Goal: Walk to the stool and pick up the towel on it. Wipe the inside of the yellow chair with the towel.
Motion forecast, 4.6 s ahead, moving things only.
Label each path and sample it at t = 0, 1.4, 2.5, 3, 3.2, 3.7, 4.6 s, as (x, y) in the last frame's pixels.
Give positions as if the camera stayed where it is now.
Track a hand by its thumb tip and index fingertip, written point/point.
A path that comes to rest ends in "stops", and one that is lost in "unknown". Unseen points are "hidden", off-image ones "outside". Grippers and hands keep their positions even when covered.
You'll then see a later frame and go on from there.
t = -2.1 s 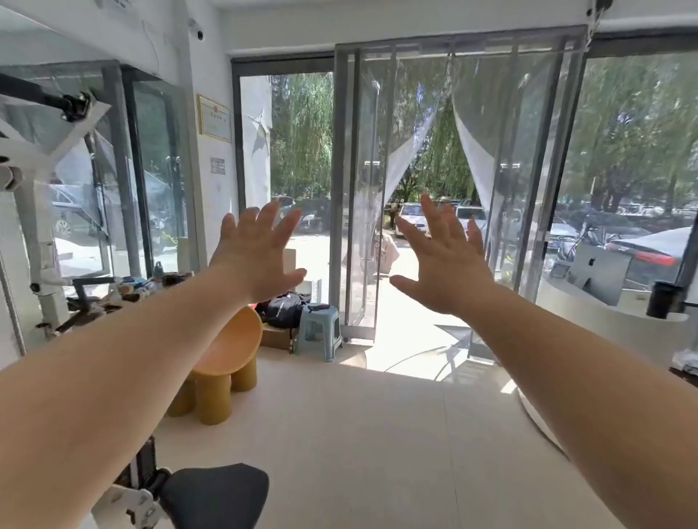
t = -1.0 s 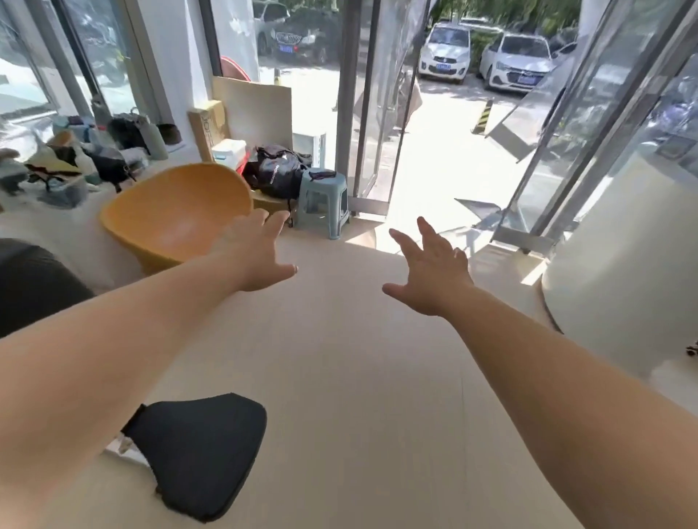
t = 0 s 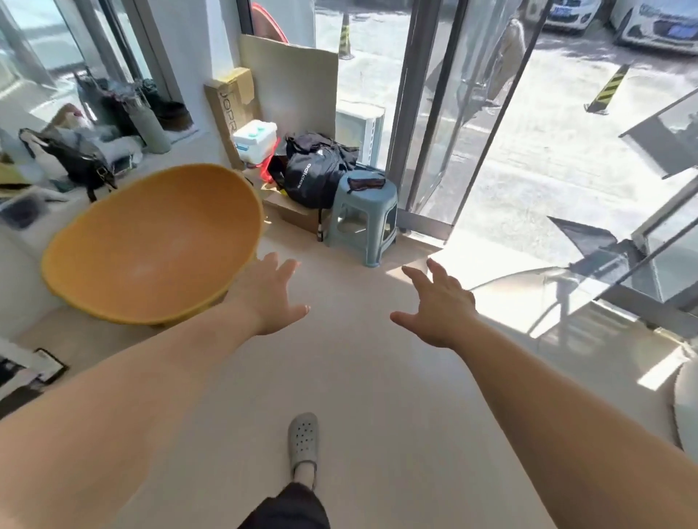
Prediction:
orange and purple towel with black trim: (366, 182) (366, 182) (362, 176) (347, 142) (342, 142) (273, 183) (175, 234)
left hand: (311, 303)/(296, 259) (354, 132)/(346, 127) (352, 178)/(351, 176) (335, 142)/(334, 145) (323, 141)/(327, 142) (256, 189)/(259, 188) (158, 247)/(161, 243)
right hand: (392, 313)/(407, 265) (388, 140)/(393, 136) (373, 173)/(372, 175) (364, 136)/(361, 137) (351, 136)/(353, 133) (283, 166)/(281, 166) (186, 219)/(186, 221)

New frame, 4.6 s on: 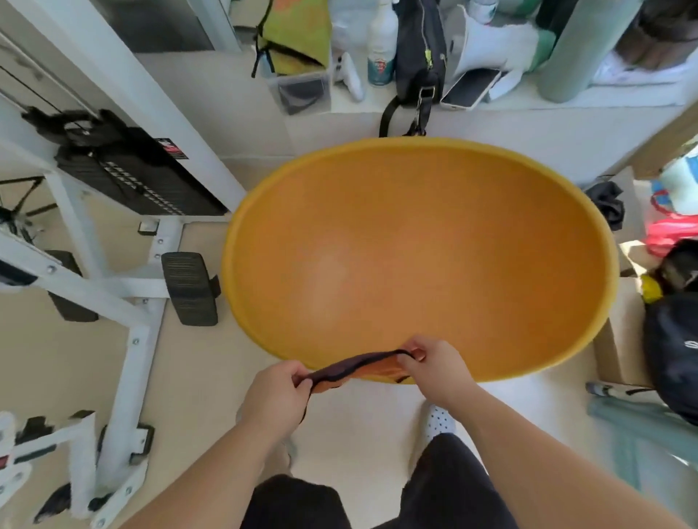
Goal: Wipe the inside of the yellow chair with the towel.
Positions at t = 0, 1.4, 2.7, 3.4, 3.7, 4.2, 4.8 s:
orange and purple towel with black trim: (358, 369) (363, 310) (345, 287) (350, 271) (324, 326) (322, 304) (321, 305)
left hand: (308, 378)/(314, 383) (273, 287)/(267, 273) (275, 297)/(267, 296) (276, 302)/(269, 303) (277, 302)/(269, 302) (272, 301)/(271, 301) (269, 303)/(270, 300)
right hand: (402, 356)/(398, 357) (332, 285)/(343, 266) (319, 285)/(319, 260) (322, 265)/(329, 240) (304, 351)/(296, 320) (291, 314)/(296, 278) (292, 320)/(294, 284)

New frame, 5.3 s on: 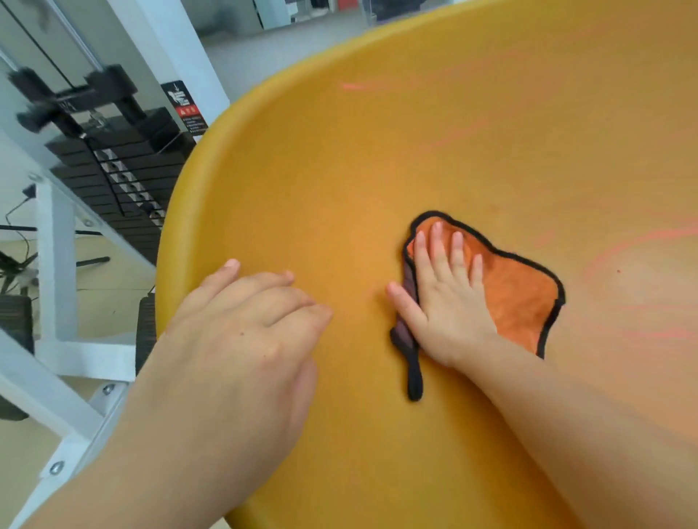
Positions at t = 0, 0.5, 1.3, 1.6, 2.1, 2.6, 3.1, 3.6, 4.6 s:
orange and purple towel with black trim: (480, 292) (475, 275) (433, 331) (461, 314) (389, 387) (411, 331) (506, 266) (440, 259) (341, 311)
left hand: (296, 344)/(319, 318) (282, 302)/(281, 288) (275, 309)/(277, 301) (280, 306)/(284, 298) (260, 313)/(282, 300) (269, 305)/(285, 289) (263, 193)/(231, 84) (265, 150)/(236, 83) (262, 127)/(235, 83)
right hand: (397, 282)/(422, 233) (411, 254)/(432, 210) (344, 332)/(367, 264) (407, 322)/(405, 260) (319, 439)/(309, 337) (332, 351)/(337, 274) (447, 246)/(470, 208) (393, 252)/(390, 205) (297, 399)/(266, 290)

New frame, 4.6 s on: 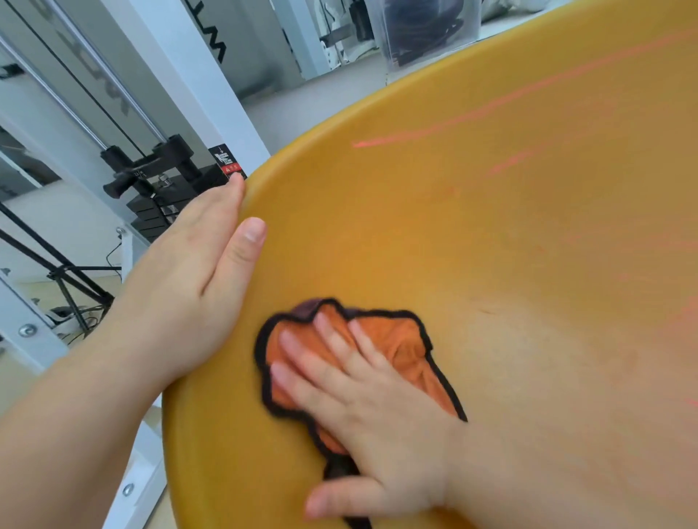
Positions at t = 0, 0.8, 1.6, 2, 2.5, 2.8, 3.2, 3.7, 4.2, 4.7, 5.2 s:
orange and purple towel with black trim: (358, 382) (481, 282) (384, 289) (523, 205) (493, 164) (359, 290) (432, 163) (427, 178) (517, 307) (354, 439) (315, 449)
left hand: (256, 219)/(243, 167) (267, 233)/(242, 162) (275, 172)/(267, 159) (290, 154)/(304, 119) (300, 161)/(302, 125) (281, 143)/(300, 128) (230, 105)/(280, 118) (218, 103)/(268, 124) (243, 168)/(268, 161) (166, 318)/(171, 257) (170, 314)/(167, 264)
right hand: (307, 483)/(281, 358) (416, 297)/(424, 239) (308, 317)/(321, 241) (457, 189)/(496, 143) (435, 149)/(472, 99) (290, 349)/(283, 261) (357, 172)/(387, 111) (369, 175)/(391, 127) (469, 329)/(452, 274) (313, 524)/(295, 402) (245, 511)/(264, 387)

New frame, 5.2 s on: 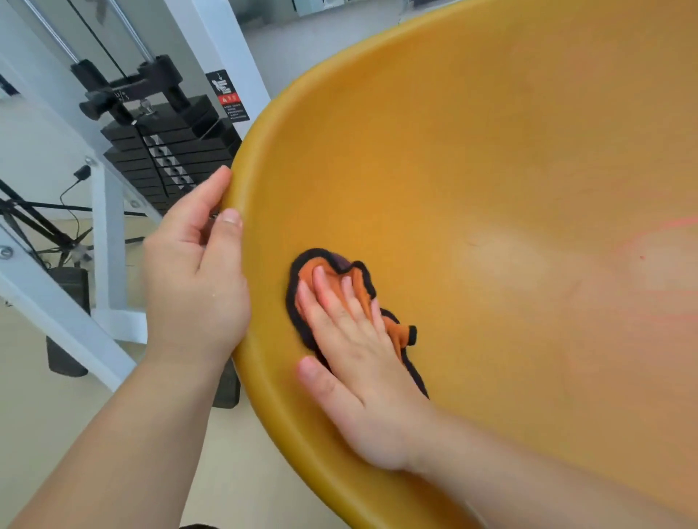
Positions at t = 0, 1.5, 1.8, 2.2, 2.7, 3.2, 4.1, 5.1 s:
orange and purple towel with black trim: (351, 325) (609, 305) (524, 482) (662, 355) outside outside outside outside
left hand: (225, 207)/(219, 162) (403, 330)/(406, 297) (448, 380)/(455, 320) (455, 392)/(457, 336) (568, 409)/(566, 368) (614, 441)/(584, 389) (619, 446)/(592, 366) (625, 451)/(579, 358)
right hand: (300, 364)/(302, 281) (554, 313)/(556, 270) outside/(455, 460) (606, 381)/(578, 317) outside outside outside/(688, 437) outside

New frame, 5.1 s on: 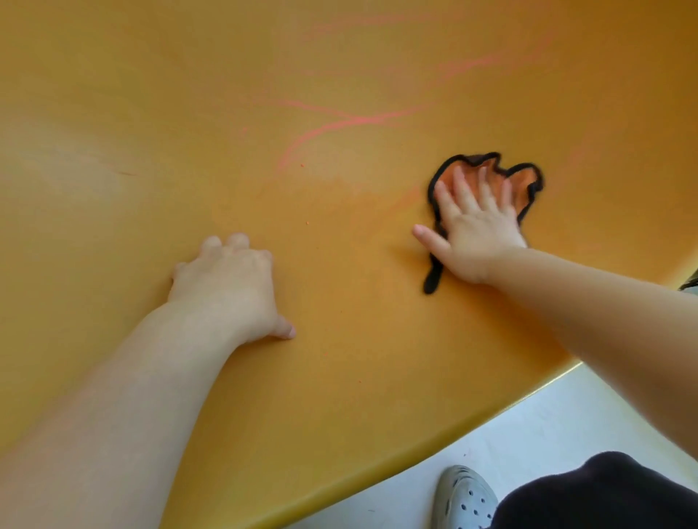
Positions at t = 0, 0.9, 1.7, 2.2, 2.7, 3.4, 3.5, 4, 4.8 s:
orange and purple towel with black trim: (482, 205) (395, 316) (386, 238) (376, 283) (331, 315) (362, 284) (378, 229) (307, 244) (360, 237)
left hand: (301, 332)/(268, 267) (239, 337)/(211, 270) (205, 316)/(199, 271) (203, 296)/(199, 267) (167, 276)/(178, 270) (239, 251)/(203, 203) (234, 260)/(191, 181) (208, 293)/(165, 163) (207, 293)/(168, 168)
right hand: (414, 227)/(436, 183) (407, 380)/(359, 317) (342, 270)/(338, 225) (371, 312)/(349, 248) (342, 359)/(294, 318) (327, 281)/(351, 228) (338, 221)/(376, 180) (277, 273)/(260, 224) (336, 254)/(327, 193)

